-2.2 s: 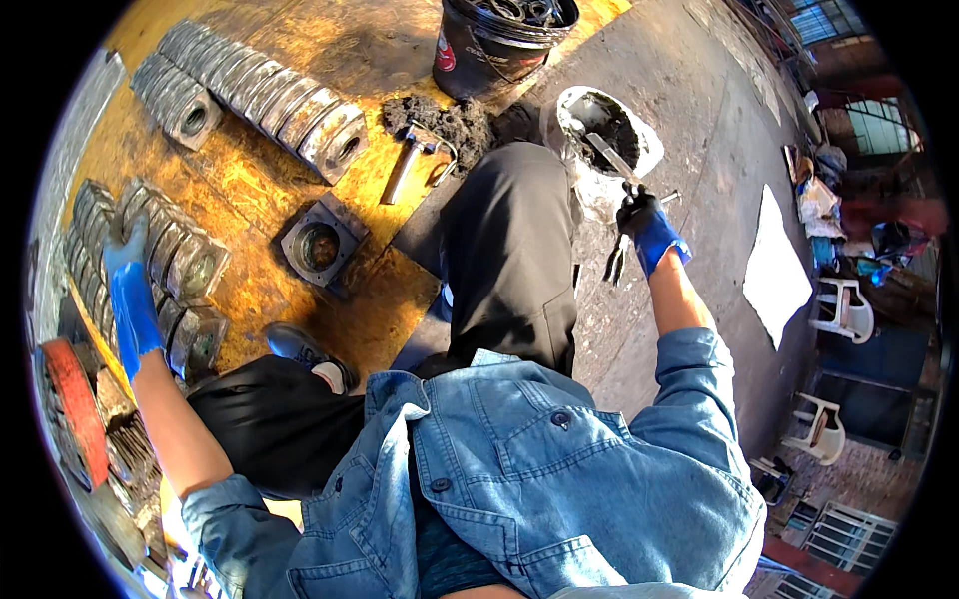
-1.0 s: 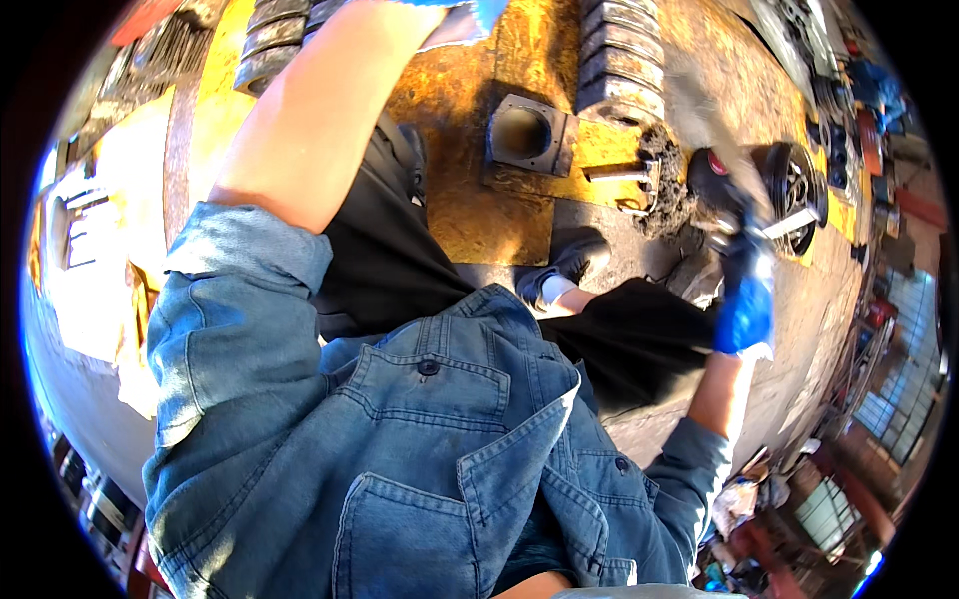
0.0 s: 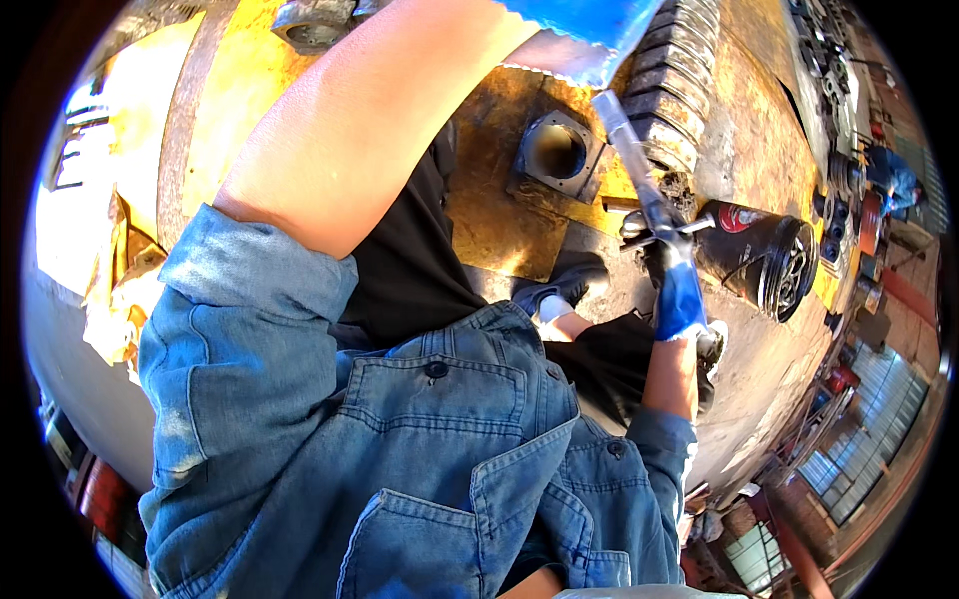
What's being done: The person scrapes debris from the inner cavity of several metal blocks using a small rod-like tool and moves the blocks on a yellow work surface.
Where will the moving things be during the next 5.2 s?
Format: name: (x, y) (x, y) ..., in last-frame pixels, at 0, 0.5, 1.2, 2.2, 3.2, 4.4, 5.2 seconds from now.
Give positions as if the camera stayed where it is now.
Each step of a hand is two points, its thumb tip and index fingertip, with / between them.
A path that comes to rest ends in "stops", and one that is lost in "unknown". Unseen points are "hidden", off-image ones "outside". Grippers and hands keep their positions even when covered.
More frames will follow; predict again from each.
flat metal scraper with T-handle rod: (637, 172) (567, 209) (540, 184) (572, 224) (564, 224) (572, 227) (567, 215)
left hand: outside outside outside outside outside (522, 178)/(513, 176) (513, 153)/(503, 154)
right hand: (638, 211)/(630, 196) (594, 246)/(584, 226) (543, 224)/(545, 215) (563, 266)/(567, 250) (555, 261)/(563, 251) (559, 273)/(570, 252) (560, 263)/(567, 248)

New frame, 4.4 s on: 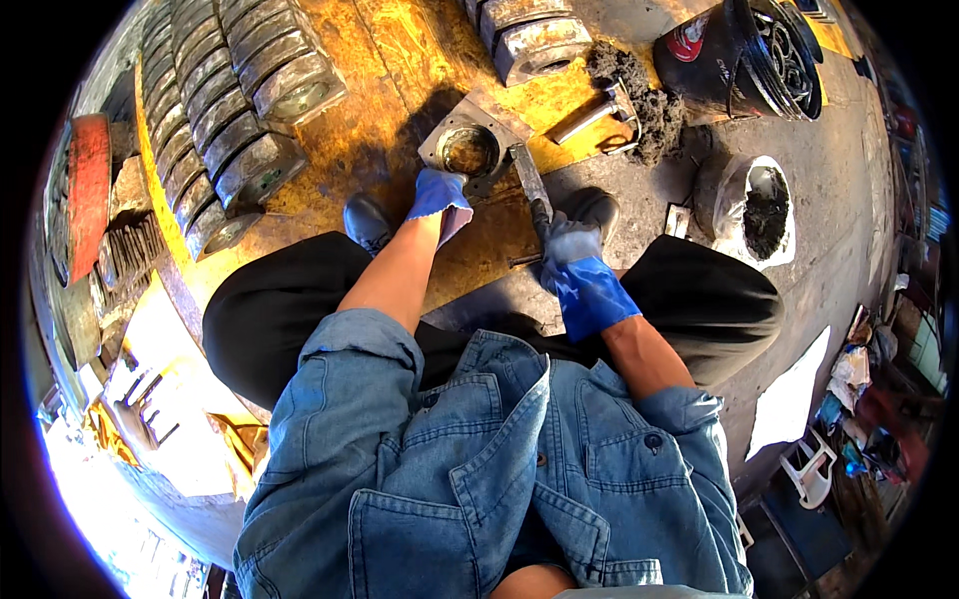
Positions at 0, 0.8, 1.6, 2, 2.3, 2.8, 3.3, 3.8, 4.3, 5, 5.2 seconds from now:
flat metal scraper with T-handle rod: (532, 187) (518, 181) (528, 191) (528, 157) (535, 132) (542, 153) (494, 121) (494, 133) (454, 107) (487, 123) (476, 123)
left hand: (463, 178)/(457, 182) (442, 163)/(438, 169) (444, 169)/(441, 169) (441, 164)/(432, 159) (445, 158)/(429, 150) (444, 152)/(430, 148) (455, 166)/(446, 166) (450, 167)/(444, 172) (467, 159)/(465, 162) (454, 166)/(449, 168) (454, 164)/(450, 168)
right hand: (553, 239)/(550, 210) (546, 230)/(545, 209) (548, 245)/(535, 208) (548, 199)/(536, 164) (557, 177)/(550, 146) (582, 206)/(573, 179) (527, 127)/(491, 118) (508, 150)/(511, 152) (468, 118)/(472, 114) (498, 119)/(495, 133) (482, 113)/(480, 126)

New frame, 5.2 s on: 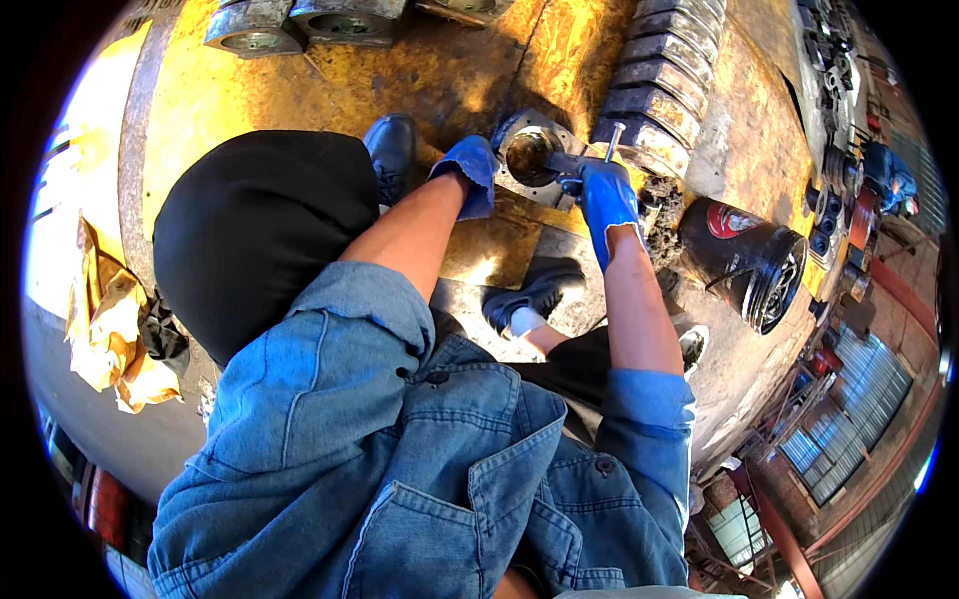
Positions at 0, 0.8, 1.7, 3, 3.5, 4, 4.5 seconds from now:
flat metal scraper with T-handle rod: (571, 165) (535, 145) (571, 151) (562, 195) (546, 186) (606, 197) (748, 333)
left hand: (498, 162)/(489, 160) (491, 163)/(483, 161) (492, 149)/(484, 158) (487, 161)/(472, 154) (453, 148)/(439, 139) (480, 149)/(471, 153) (488, 164)/(484, 152)
right hand: (585, 164)/(569, 167) (541, 162)/(539, 161) (595, 173)/(589, 168) (568, 210)/(558, 214) (555, 203)/(546, 201) (618, 227)/(606, 220) (741, 370)/(739, 353)

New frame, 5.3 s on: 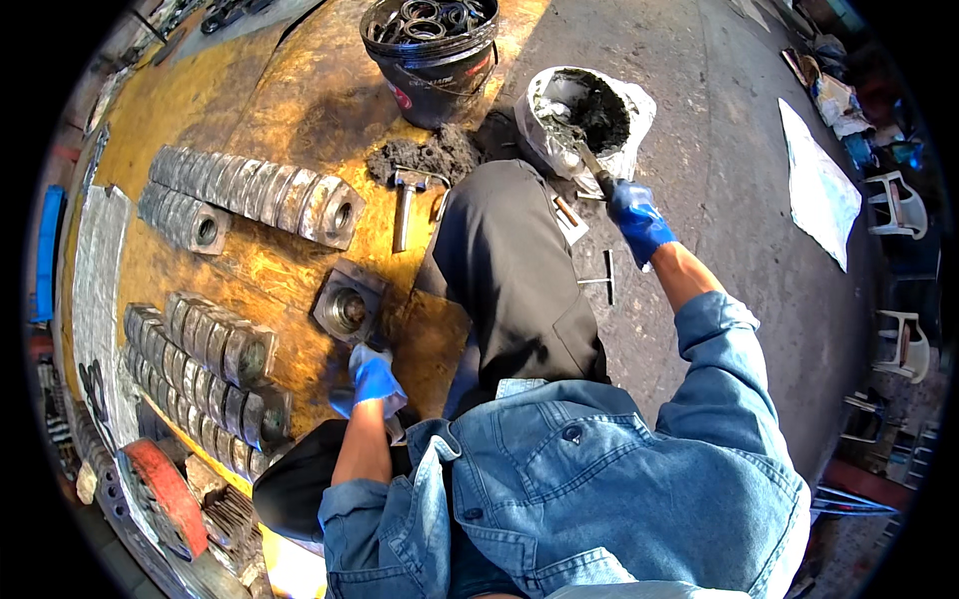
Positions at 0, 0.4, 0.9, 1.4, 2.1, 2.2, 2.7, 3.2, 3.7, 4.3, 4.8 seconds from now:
flat metal scraper with T-handle rod: (593, 166) (619, 177) (486, 43) (340, 308) (351, 313) (340, 312) (340, 307) (339, 320) (333, 323) (335, 312) (341, 314)
left hand: (382, 345)/(374, 346) (392, 342)/(381, 343) (393, 360)/(389, 359) (383, 338)/(381, 338) (381, 340)/(382, 339) (380, 338)/(384, 338) stops
right hand: (607, 187)/(606, 182) (644, 200)/(631, 186) (549, 56)/(538, 60) (347, 304)/(354, 314) (354, 312)/(352, 318) (339, 314)/(349, 313) (336, 309)/(338, 312) (338, 327)/(343, 319) (336, 328)/(345, 333) (330, 316)/(344, 319) (343, 311)/(344, 318)

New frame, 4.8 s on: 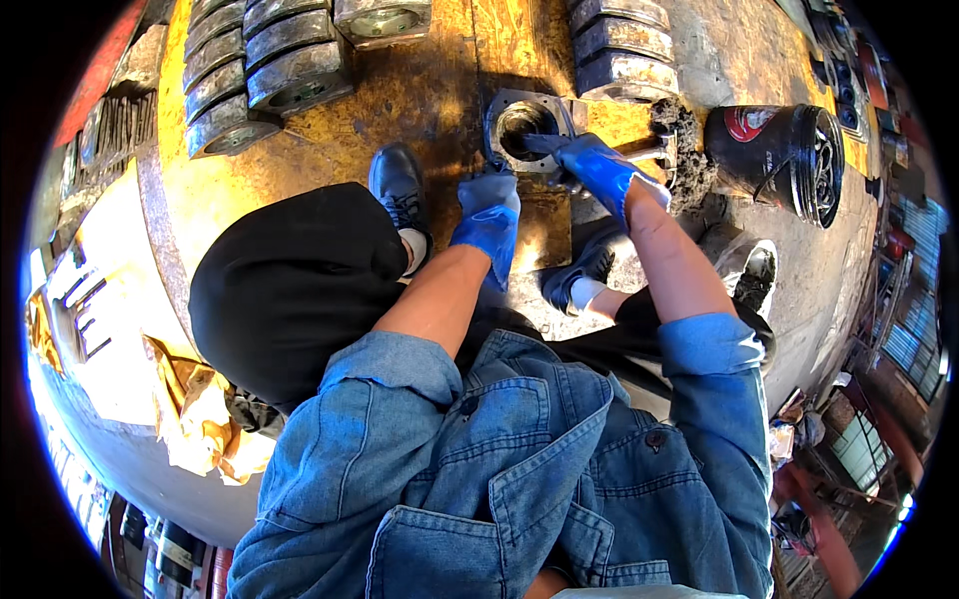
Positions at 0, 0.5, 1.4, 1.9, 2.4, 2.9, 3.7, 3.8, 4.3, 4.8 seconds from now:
flat metal scraper with T-handle rod: (548, 144) (551, 138) (561, 136) (537, 114) (520, 139) (572, 128) (545, 110) (545, 107) (560, 130) (549, 120)
right hand: (560, 150)/(539, 146) (575, 138)/(576, 140) (572, 142)/(553, 139) (539, 125)/(542, 127) (541, 150)/(528, 150) (591, 135)/(576, 130) (552, 121)/(549, 114) (564, 122)/(556, 109) (589, 140)/(581, 135) (575, 122)/(567, 119)

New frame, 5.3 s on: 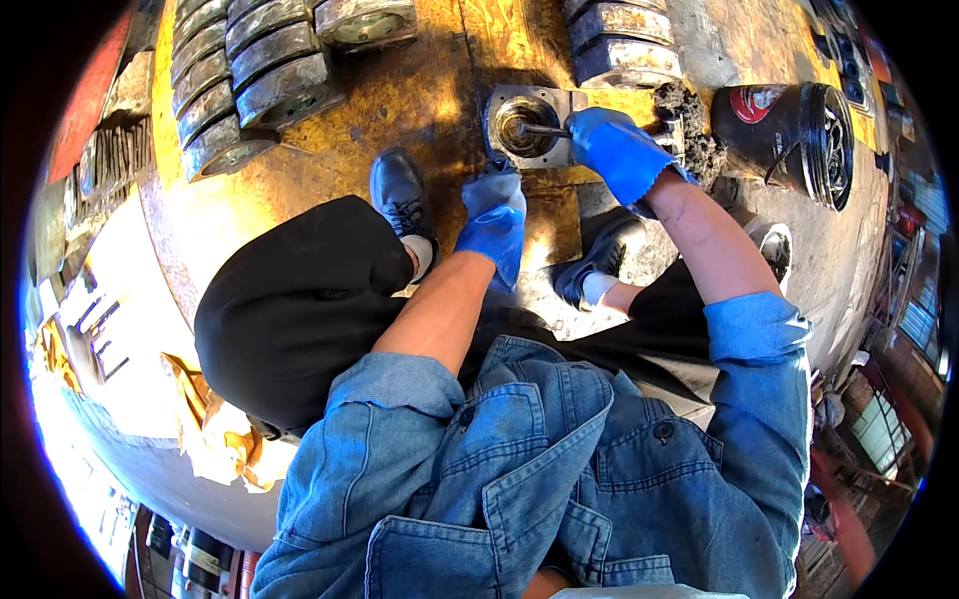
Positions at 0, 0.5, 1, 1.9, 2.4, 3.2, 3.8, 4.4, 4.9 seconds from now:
flat metal scraper with T-handle rod: (548, 130) (563, 142) (539, 151) (560, 122) (568, 124) (570, 131) (572, 133) (558, 147) (539, 149)
left hand: (506, 182)/(509, 184) (504, 183)/(503, 186) (499, 185)/(497, 180) (498, 180)/(498, 183) (497, 184)/(497, 186) (493, 182)/(492, 182) (496, 187)/(494, 186) stops
right hand: (582, 141)/(579, 137) (576, 155)/(556, 149) (554, 167)/(550, 167) (572, 137)/(569, 137) (572, 128)/(560, 133) (572, 131)/(561, 138) (574, 137)/(561, 140) (567, 155)/(545, 143) (553, 171)/(545, 165)

